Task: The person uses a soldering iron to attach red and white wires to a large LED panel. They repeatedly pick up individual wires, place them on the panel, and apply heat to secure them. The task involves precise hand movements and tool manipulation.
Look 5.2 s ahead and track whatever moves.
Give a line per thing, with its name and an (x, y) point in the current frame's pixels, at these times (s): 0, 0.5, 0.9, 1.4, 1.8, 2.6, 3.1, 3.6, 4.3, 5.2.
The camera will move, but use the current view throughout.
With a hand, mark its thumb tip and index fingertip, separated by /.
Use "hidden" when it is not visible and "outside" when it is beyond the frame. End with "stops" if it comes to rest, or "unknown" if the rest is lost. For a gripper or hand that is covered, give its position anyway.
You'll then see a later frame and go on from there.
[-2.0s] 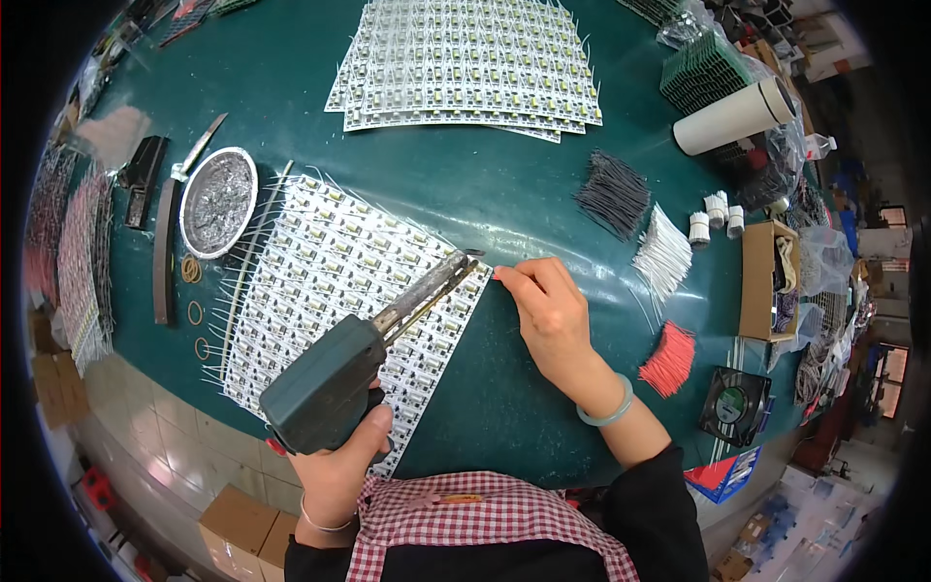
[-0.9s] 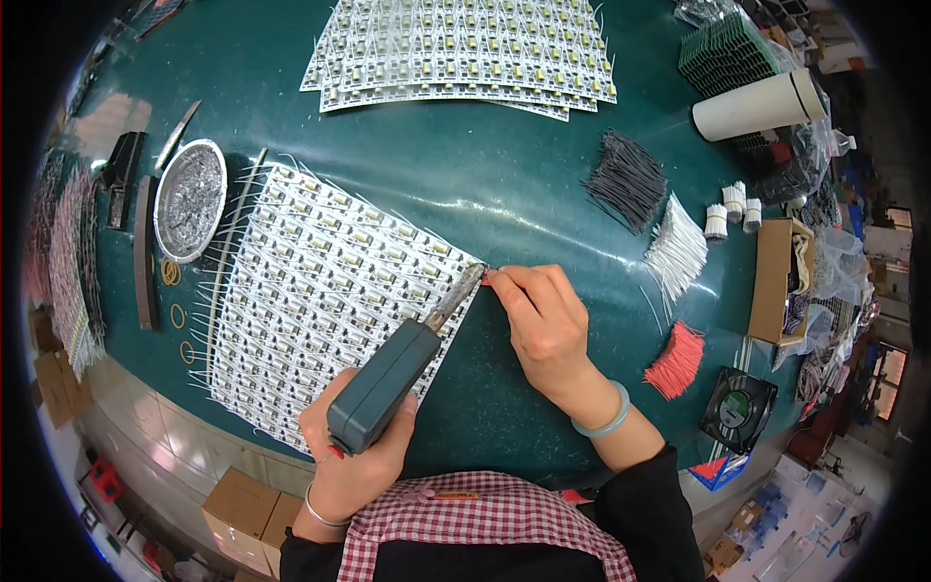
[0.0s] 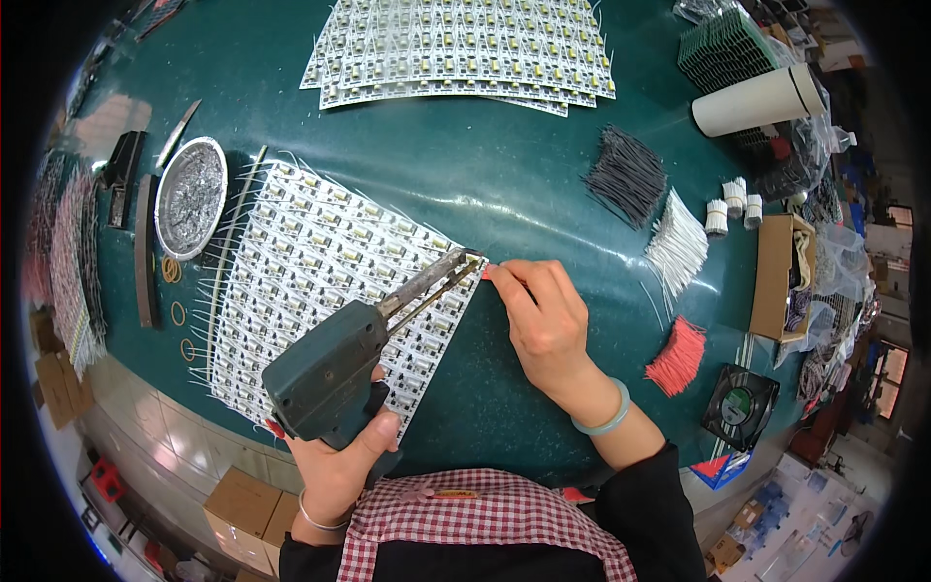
dark green soldering gun: (346, 354) (378, 386) (390, 386) (382, 392) (382, 392) (386, 406) (372, 414) (390, 404) (363, 413) (378, 422)
small bunch of red wires: (487, 272) (480, 294) (478, 294) (476, 294) (478, 294) (467, 314) (467, 313) (467, 311) (470, 324) (457, 328)
left hand: (391, 417)/(351, 356) (401, 430)/(386, 407) (406, 421)/(396, 405) (398, 426)/(389, 409) (399, 429)/(389, 410) (397, 436)/(393, 427) (388, 447)/(379, 429) (400, 436)/(396, 428) (386, 450)/(369, 423) (389, 451)/(383, 441)
right hand: (509, 292)/(499, 270) (502, 310)/(492, 289) (497, 313)/(492, 288) (495, 312)/(490, 290) (494, 314)/(490, 290) (487, 335)/(482, 310) (486, 331)/(480, 310) (486, 328)/(480, 308) (485, 332)/(481, 319) (479, 348)/(470, 328)

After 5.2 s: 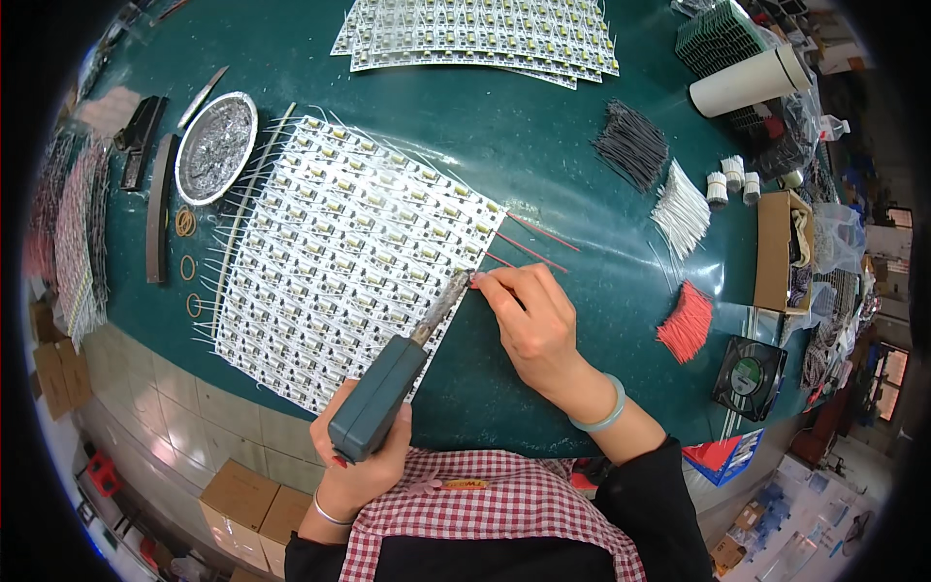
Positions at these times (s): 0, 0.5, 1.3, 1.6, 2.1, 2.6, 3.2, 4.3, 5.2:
dark green soldering gun: (390, 378) (379, 384) (389, 392) (378, 398) (371, 405) (382, 407) (369, 412) (381, 406) (371, 419)
small bunch of red wires: (474, 281) (479, 282) (466, 301) (466, 301) (461, 320) (458, 318) (458, 317) (458, 316) (450, 335)
left hand: (399, 410)/(394, 399) (394, 415)/(386, 400) (395, 423)/(388, 411) (392, 431)/(385, 415) (384, 435)/(378, 420) (387, 437)/(382, 426) (383, 444)/(374, 427) (388, 435)/(383, 423) (381, 449)/(373, 433)
right hand: (494, 303)/(488, 278) (494, 297)/(490, 279) (486, 318)/(481, 297) (488, 320)/(481, 298) (480, 335)/(473, 315) (478, 338)/(473, 313) (478, 338)/(470, 314) (479, 334)/(469, 312) (471, 348)/(462, 331)

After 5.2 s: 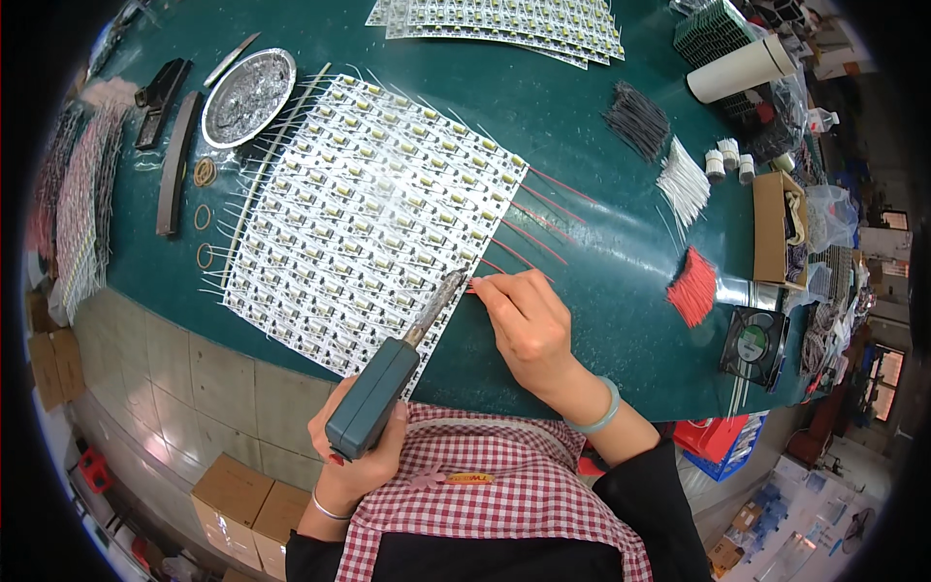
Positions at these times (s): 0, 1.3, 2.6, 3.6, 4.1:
dark green soldering gun: (386, 377) (376, 394) (367, 406) (364, 411) (356, 419)
small bunch of red wires: (471, 287) (464, 306) (457, 320) (452, 320) (447, 337)
left hand: (395, 411)/(388, 391) (389, 423)/(380, 403) (382, 435)/(372, 418) (379, 439)/(372, 428) (373, 444)/(363, 430)
right hand: (491, 302)/(485, 280) (482, 323)/(477, 299) (477, 335)/(470, 314) (475, 340)/(465, 317) (465, 352)/(457, 335)

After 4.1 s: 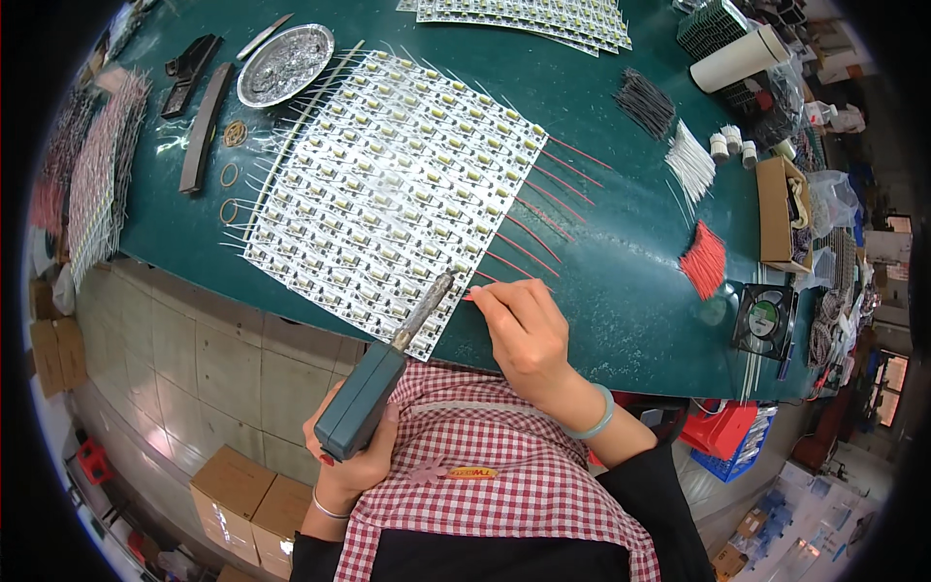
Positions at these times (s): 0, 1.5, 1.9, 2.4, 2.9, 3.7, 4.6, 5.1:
dark green soldering gun: (372, 380) (368, 395) (373, 398) (377, 399) (360, 404) (370, 412) (356, 421) (362, 426)
small bunch of red wires: (470, 294) (461, 309) (457, 311) (455, 311) (455, 311) (447, 326) (443, 340) (438, 342)
left hand: (389, 407)/(380, 391) (382, 423)/(372, 405) (384, 427)/(374, 410) (383, 426)/(377, 416) (377, 432)/(367, 415) (378, 439)/(372, 428) (372, 446)/(363, 432) (371, 454)/(364, 442)
right hand: (488, 311)/(481, 289) (481, 327)/(475, 308) (476, 331)/(469, 313) (476, 332)/(467, 312) (473, 330)/(467, 313) (467, 349)/(460, 329) (463, 356)/(457, 341) (462, 358)/(450, 345)

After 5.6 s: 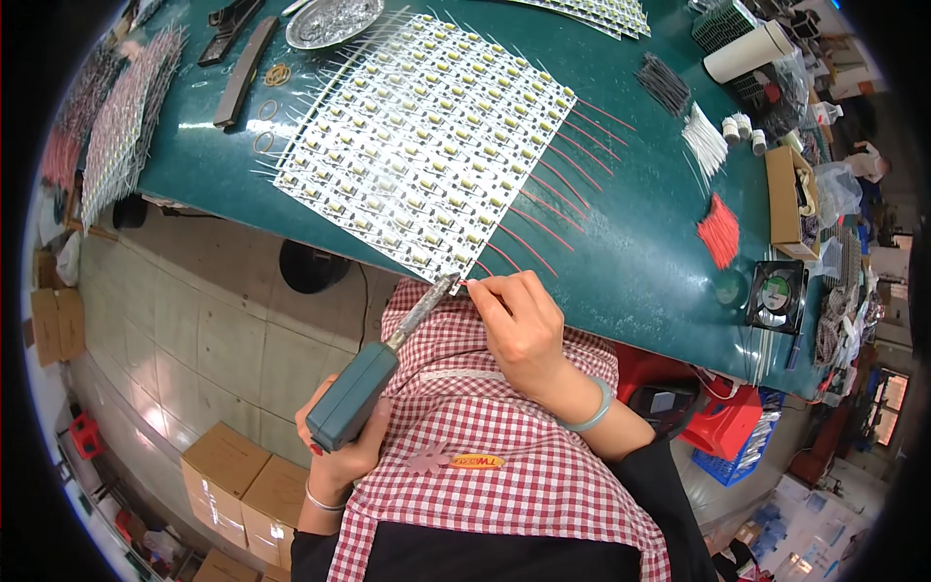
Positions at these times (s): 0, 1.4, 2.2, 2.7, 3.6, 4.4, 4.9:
dark green soldering gun: (364, 378) (355, 379) (335, 276) (353, 254) (428, 209) (446, 200) (434, 201)
small bunch of red wires: (465, 284) (464, 286) (640, 233) (707, 197) hidden hidden hidden
small bunch of white wires: hidden hidden hidden hidden (695, 154) (701, 141) (652, 154)
left hand: (381, 407)/(371, 393) (379, 409)/(361, 383) (383, 305)/(368, 340) (390, 291)/(365, 257) (457, 257)/(438, 226) (464, 245)/(445, 212) (471, 253)/(449, 209)
right hand: (486, 305)/(478, 282) (478, 312)/(477, 288) (638, 251)/(645, 240) (691, 208)/(699, 198) (693, 169)/(694, 165) (707, 162)/(707, 163) (660, 161)/(661, 167)

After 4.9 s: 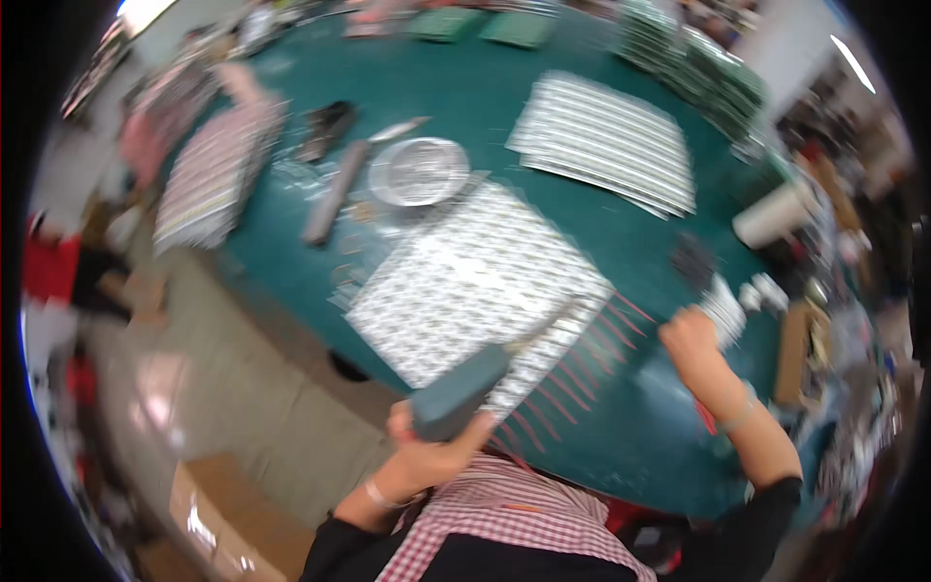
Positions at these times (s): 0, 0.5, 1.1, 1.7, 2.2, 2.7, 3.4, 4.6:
dark green soldering gun: (468, 383) (538, 345) (477, 241) (533, 324) (537, 334) (536, 338) (520, 339) (519, 357)
small bunch of white wires: (669, 329) (687, 307) (606, 304) (596, 307) (595, 307) (596, 307) (596, 306) (586, 318)
left hand: (488, 426)/(478, 392) (551, 394)/(538, 365) (527, 307)/(498, 232) (538, 355)/(531, 342) (535, 359)/(530, 348) (532, 362)/(526, 354) (524, 369)/(522, 351) (516, 380)/(513, 371)
right hand: (675, 336)/(675, 341) (685, 323)/(685, 323) (617, 318)/(615, 304) (606, 331)/(607, 307) (605, 329)/(608, 308) unknown

